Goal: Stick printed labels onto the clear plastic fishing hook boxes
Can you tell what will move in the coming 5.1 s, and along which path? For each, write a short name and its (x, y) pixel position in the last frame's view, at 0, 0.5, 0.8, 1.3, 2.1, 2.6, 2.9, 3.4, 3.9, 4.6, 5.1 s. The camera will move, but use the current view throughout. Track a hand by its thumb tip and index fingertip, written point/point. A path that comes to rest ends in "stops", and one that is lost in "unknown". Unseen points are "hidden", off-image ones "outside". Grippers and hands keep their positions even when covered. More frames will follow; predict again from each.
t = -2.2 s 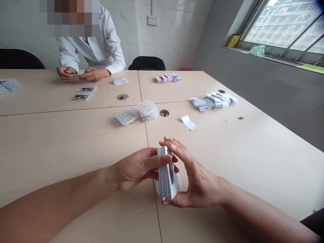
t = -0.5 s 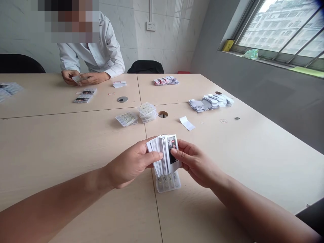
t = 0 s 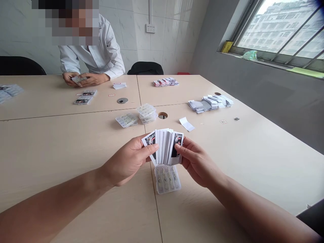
stack of printed labels: (168, 146) (180, 135) (176, 140) (179, 139) stops
black printed label on white backing: (150, 143) (151, 136) (156, 140) (164, 153) (169, 166) (171, 163) (172, 164) (174, 158) (175, 150) (177, 152) (177, 152)
left hand: (163, 143)/(171, 142) (158, 132)/(160, 122) (163, 137)/(161, 126) (172, 151)/(164, 131) (165, 160)/(171, 159) (165, 160)/(170, 162) (164, 162)/(168, 167) (167, 166)/(170, 168) stops
right hand: (173, 143)/(167, 140) (182, 131)/(177, 130) (175, 135)/(176, 128) (175, 147)/(174, 134) (176, 161)/(175, 160) (177, 157)/(184, 164) (178, 157)/(185, 163) (176, 155)/(184, 162) (172, 165)/(176, 171) (172, 167)/(174, 170) (173, 164)/(178, 172)

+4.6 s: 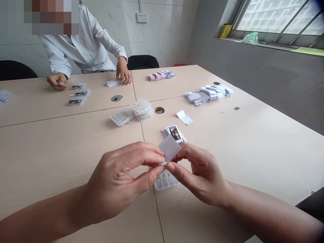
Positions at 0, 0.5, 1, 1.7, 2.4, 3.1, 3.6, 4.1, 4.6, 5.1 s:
black printed label on white backing: (170, 148) (170, 148) (169, 151) (167, 153) (163, 158) (163, 159) (156, 154) (159, 163) (163, 161) (167, 154)
left hand: (158, 165)/(166, 168) (159, 164)/(165, 168) (164, 170)/(166, 170) (169, 167)/(163, 173) (166, 162)/(162, 172) (163, 152)/(158, 162) (158, 144)/(149, 154) (159, 148)/(154, 152) (156, 143)/(161, 146) (163, 159)/(165, 152)
right hand: (165, 165)/(168, 168) (166, 162)/(171, 170) (169, 163)/(173, 174) (171, 168)/(177, 175) (171, 174)/(175, 180) (169, 167)/(182, 179) (166, 176)/(165, 177) (166, 160)/(168, 147) (166, 155)/(168, 154) (169, 149)/(171, 144)

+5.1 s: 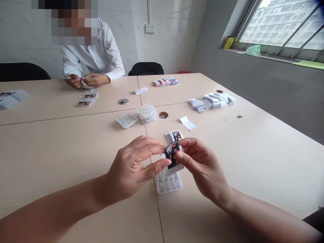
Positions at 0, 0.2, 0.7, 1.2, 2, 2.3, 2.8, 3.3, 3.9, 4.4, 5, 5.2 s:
black printed label on white backing: (173, 157) (173, 157) (171, 156) (172, 158) (185, 140) (181, 147) (178, 173) (181, 181) (175, 179) (171, 182) (169, 185) (165, 188)
clear plastic fishing hook box: (169, 181) (169, 181) (169, 181) (169, 181) (169, 178) (167, 175) (159, 163) (160, 169) (156, 165) (157, 168) (159, 169) (152, 173)
left hand: (168, 161)/(171, 155) (169, 158)/(171, 157) (168, 156)/(174, 160) (174, 162)/(175, 155) (166, 194)/(168, 172) (160, 185)/(170, 166) (149, 180)/(167, 130) (140, 174)/(174, 139) (153, 142)/(174, 141) (156, 150)/(166, 145) (154, 154)/(165, 156) (152, 144)/(160, 149)
right hand: (175, 152)/(176, 148) (175, 153)/(175, 147) (175, 155)/(177, 158) (176, 152)/(177, 157) (184, 132)/(188, 137) (181, 138)/(183, 142) (180, 165)/(181, 165) (182, 170)/(184, 169) (176, 170)/(178, 173) (172, 175)/(172, 179) (169, 183)/(166, 183) (168, 186)/(168, 190)

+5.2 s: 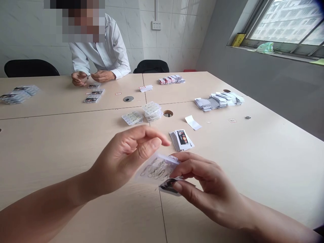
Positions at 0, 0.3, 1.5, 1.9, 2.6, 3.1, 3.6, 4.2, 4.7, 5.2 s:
black printed label on white backing: (172, 186) (176, 192) (177, 200) (176, 202) (183, 199) (184, 207) (184, 214) (175, 221) (177, 221) (178, 224)
clear plastic fishing hook box: (158, 170) (157, 176) (154, 188) (154, 190) (160, 187) (159, 196) (158, 204) (157, 203) (159, 205) (159, 210)
left hand: (159, 141)/(168, 147) (157, 141)/(159, 140) (161, 146)/(167, 149) (167, 150)/(165, 150) (167, 151)/(166, 152) (147, 151)/(146, 153) (151, 157)/(149, 154) (167, 167)/(162, 157) (167, 167)/(162, 160) (165, 167)/(160, 161)
right hand: (175, 184)/(174, 188) (177, 184)/(183, 188) (178, 194)/(179, 196) (177, 198)/(179, 198) (188, 190)/(188, 192) (187, 196)/(185, 198) (190, 204)/(185, 205) (183, 223)/(181, 220) (182, 221)/(178, 216) (184, 223)/(181, 218)

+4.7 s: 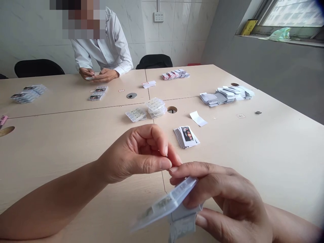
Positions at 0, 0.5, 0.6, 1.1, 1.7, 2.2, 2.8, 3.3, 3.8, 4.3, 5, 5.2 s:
left hand: (172, 165)/(167, 158) (170, 166)/(165, 159) (170, 166)/(165, 159) (171, 164)/(164, 158) (171, 159)/(166, 149) (172, 166)/(170, 153) (169, 164)/(167, 152) (171, 166)/(169, 152) (171, 161)/(171, 149) (174, 158)/(171, 150) (171, 160)/(173, 149) (169, 158)/(169, 142)
right hand: (189, 222)/(185, 217) (191, 224)/(188, 220) (190, 222)/(186, 219) (190, 222)/(186, 218) (189, 223)/(184, 218) (189, 218)/(188, 217) (189, 215)/(188, 217) (189, 215)/(188, 216) (190, 216)/(187, 217) (189, 215)/(187, 215) (191, 216)/(190, 215) (190, 214)/(186, 213)

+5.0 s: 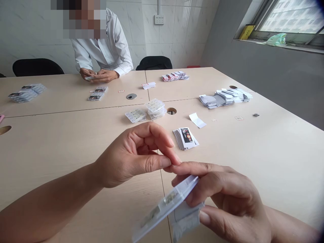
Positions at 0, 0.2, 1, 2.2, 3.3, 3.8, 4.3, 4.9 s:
black printed label on white backing: (186, 219) (184, 217) (183, 218) (172, 179) (170, 171) (171, 172) (171, 174) (170, 171)
clear plastic fishing hook box: (166, 207) (165, 205) (164, 205) (156, 175) (156, 172) (156, 171) stops
left hand: (172, 161)/(174, 149) (170, 159)/(170, 143) (172, 158)/(164, 138) (123, 151)/(124, 158) (122, 161)/(124, 159) (123, 162)/(126, 165) (125, 168)/(127, 173) (125, 171)/(127, 176)
right hand: (191, 218)/(191, 216) (190, 215)/(187, 214) (188, 214)/(186, 212) (165, 174)/(167, 175) (165, 164)/(162, 164) (166, 165)/(164, 165) (167, 168)/(169, 172) (166, 167)/(168, 170)

